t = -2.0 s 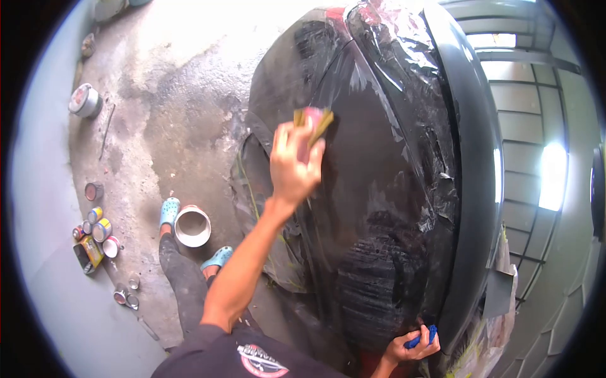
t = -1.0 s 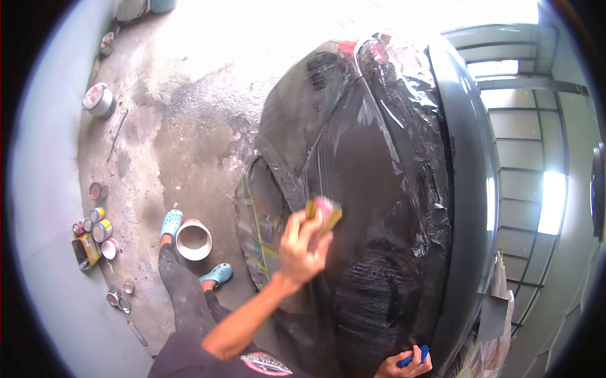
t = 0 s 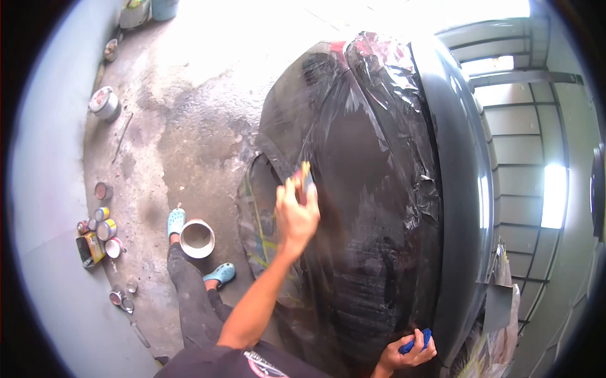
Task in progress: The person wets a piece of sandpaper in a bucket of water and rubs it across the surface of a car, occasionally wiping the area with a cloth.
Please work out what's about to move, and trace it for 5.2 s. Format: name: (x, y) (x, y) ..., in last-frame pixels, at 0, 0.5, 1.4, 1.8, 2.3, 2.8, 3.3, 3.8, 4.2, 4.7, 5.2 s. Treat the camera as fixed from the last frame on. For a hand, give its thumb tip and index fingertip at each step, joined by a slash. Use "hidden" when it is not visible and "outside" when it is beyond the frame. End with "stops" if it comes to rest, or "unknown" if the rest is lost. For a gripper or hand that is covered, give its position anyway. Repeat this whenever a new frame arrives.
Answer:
folded sandpaper sheet: (307, 180) (304, 178) (311, 184) (308, 161) (308, 158) (301, 175) (304, 161) (297, 178) (304, 171) (323, 116) (315, 145)
pink sanding block: (300, 180) (297, 178) (303, 184) (302, 160) (303, 152) (298, 168) (303, 152) (297, 171) (303, 162) (321, 109) (314, 136)
left hand: (312, 187)/(301, 181) (310, 186)/(299, 183) (317, 193)/(306, 187) (313, 175)/(304, 165) (307, 173)/(301, 156) (292, 192)/(295, 171) (294, 175)/(299, 154) (286, 190)/(293, 170) (292, 184)/(299, 164) (313, 136)/(315, 115) (304, 161)/(308, 137)

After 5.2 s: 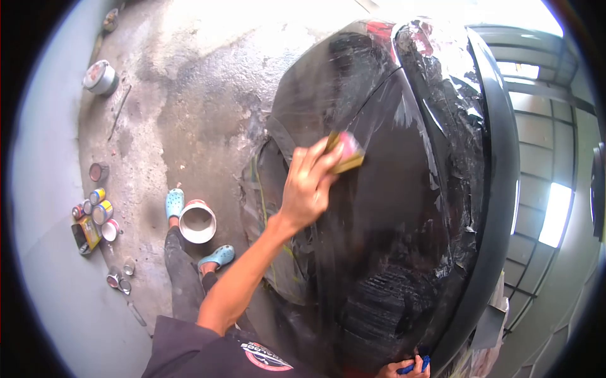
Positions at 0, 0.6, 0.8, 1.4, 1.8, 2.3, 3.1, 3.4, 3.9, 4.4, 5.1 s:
folded sandpaper sheet: (347, 158) (358, 133) (342, 177) (362, 122) (361, 138) (346, 214) (344, 258) (339, 228) (344, 264) (350, 204) (351, 226)
pink sanding block: (347, 146) (357, 122) (342, 165) (362, 111) (358, 127) (341, 204) (337, 255) (332, 225) (338, 258) (346, 195) (347, 217)
left hand: (331, 175)/(340, 148) (341, 150)/(351, 125) (328, 192)/(338, 168) (343, 150)/(352, 123) (342, 158)/(352, 132) (344, 233)/(341, 211) (349, 266)/(339, 250) (345, 247)/(335, 232) (345, 275)/(341, 260) (346, 223)/(345, 203) (345, 237)/(345, 218)

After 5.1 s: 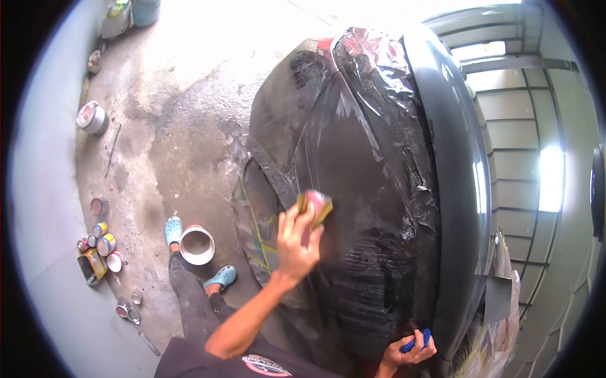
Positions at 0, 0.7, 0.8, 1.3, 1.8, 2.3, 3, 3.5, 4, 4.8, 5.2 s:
folded sandpaper sheet: (319, 210) (341, 183) (337, 158) (343, 205) (342, 247) (340, 216) (341, 244) (343, 239) (331, 181) (329, 185) (332, 190)
pink sanding block: (314, 202) (337, 174) (332, 150) (337, 195) (339, 238) (336, 206) (338, 235) (340, 230) (327, 173) (325, 175) (328, 180)
left hand: (316, 221)/(312, 203) (331, 200)/(333, 184) (331, 180)/(329, 161) (333, 225)/(334, 208) (332, 251)/(336, 234) (328, 230)/(331, 214) (330, 254)/(336, 242) (328, 250)/(334, 238) (324, 198)/(323, 183) (318, 202)/(322, 186) (320, 205)/(323, 190)

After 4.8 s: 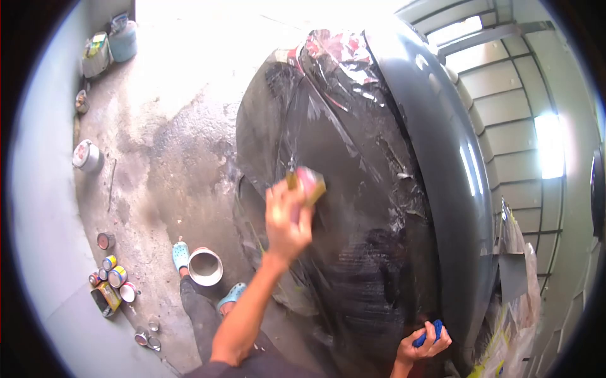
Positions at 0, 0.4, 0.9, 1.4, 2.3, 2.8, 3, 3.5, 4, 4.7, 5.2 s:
folded sandpaper sheet: (311, 189) (314, 193) (309, 176) (307, 164) (178, 251) (152, 297) (160, 297) (174, 308) (160, 312) (171, 307) (180, 296)
pink sanding block: (306, 180) (308, 183) (302, 170) (300, 158) hidden hidden hidden hidden hidden hidden hidden
blue cloth: (428, 334) (427, 334) (428, 335) (428, 334) (335, 178) (319, 98) (314, 174) (319, 181) (306, 223) (298, 329) (225, 291)
left hand: (303, 207)/(303, 191) (306, 210)/(305, 194) (308, 201)/(303, 184) (300, 187)/(298, 168) (181, 257)/(176, 251) (154, 300)/(149, 294) (164, 300)/(158, 294) (177, 311)/(172, 308) (164, 313)/(159, 310) (175, 311)/(170, 306) (180, 295)/(182, 293)
right hand: (426, 330)/(429, 324) (426, 329)/(429, 324) (425, 329)/(428, 324) (427, 328)/(429, 323) (320, 201)/(320, 169) (273, 123)/(275, 99) (277, 205)/(276, 180) (286, 207)/(276, 182) (286, 249)/(278, 231) (289, 329)/(293, 327) (226, 286)/(224, 290)

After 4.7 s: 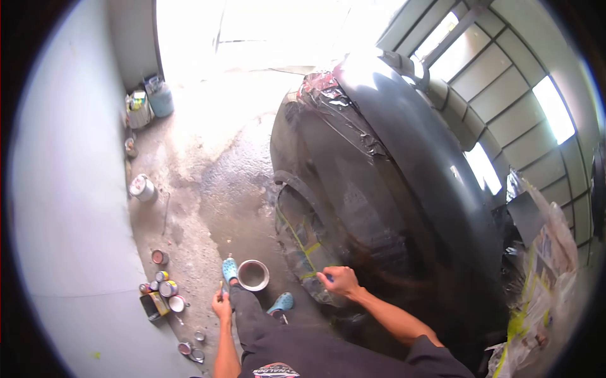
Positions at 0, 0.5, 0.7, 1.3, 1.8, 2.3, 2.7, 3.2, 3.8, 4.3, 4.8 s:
folded sandpaper sheet: (223, 290) (232, 273) (236, 273) (263, 267) (277, 245) (261, 264) (241, 318) (224, 305) (245, 290) (240, 288) (238, 281)
pink sanding block: hidden hidden hidden hidden (253, 210) (245, 255) (243, 275) (255, 272) hidden hidden hidden
blue cloth: (329, 277) (271, 268) (263, 270) (271, 279) (252, 257) (233, 265) (226, 280) (243, 271) (253, 275) (251, 271) (255, 276)
left hand: (225, 293)/(221, 290) (232, 270)/(234, 272) (232, 266)/(240, 271) (260, 268)/(264, 279) (257, 206)/(254, 221) (246, 260)/(244, 270) (231, 278)/(238, 279) (241, 266)/(255, 271) (249, 268)/(264, 274) (252, 266)/(258, 272) (252, 273)/(264, 270)
right hand: (320, 276)/(325, 277) (271, 263)/(270, 269) (256, 262)/(255, 262) (258, 272)/(267, 269) (272, 244)/(271, 251) (254, 263)/(255, 270) (234, 313)/(242, 317) (215, 303)/(226, 306) (243, 288)/(244, 289) (240, 286)/(237, 287) (238, 278)/(237, 280)

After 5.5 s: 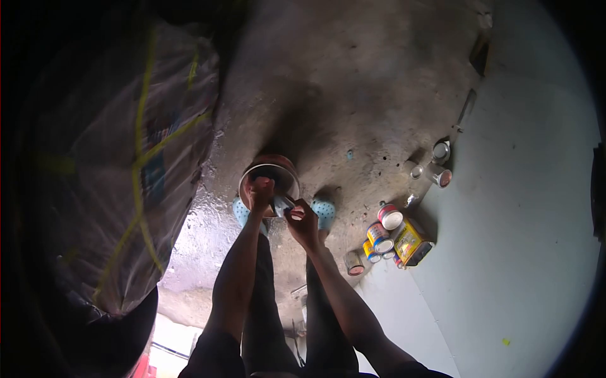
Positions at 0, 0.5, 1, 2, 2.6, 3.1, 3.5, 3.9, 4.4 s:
folded sandpaper sheet: (285, 206) (274, 205) (287, 217) (323, 249) hidden hidden hidden hidden hidden
left hand: (276, 181)/(267, 179) (268, 201)/(272, 199) (270, 179)/(262, 175) (284, 311)/(279, 286) unknown
right hand: (283, 210)/(290, 207) (275, 206)/(275, 200) (271, 180)/(270, 181) (322, 255)/(327, 238) unknown

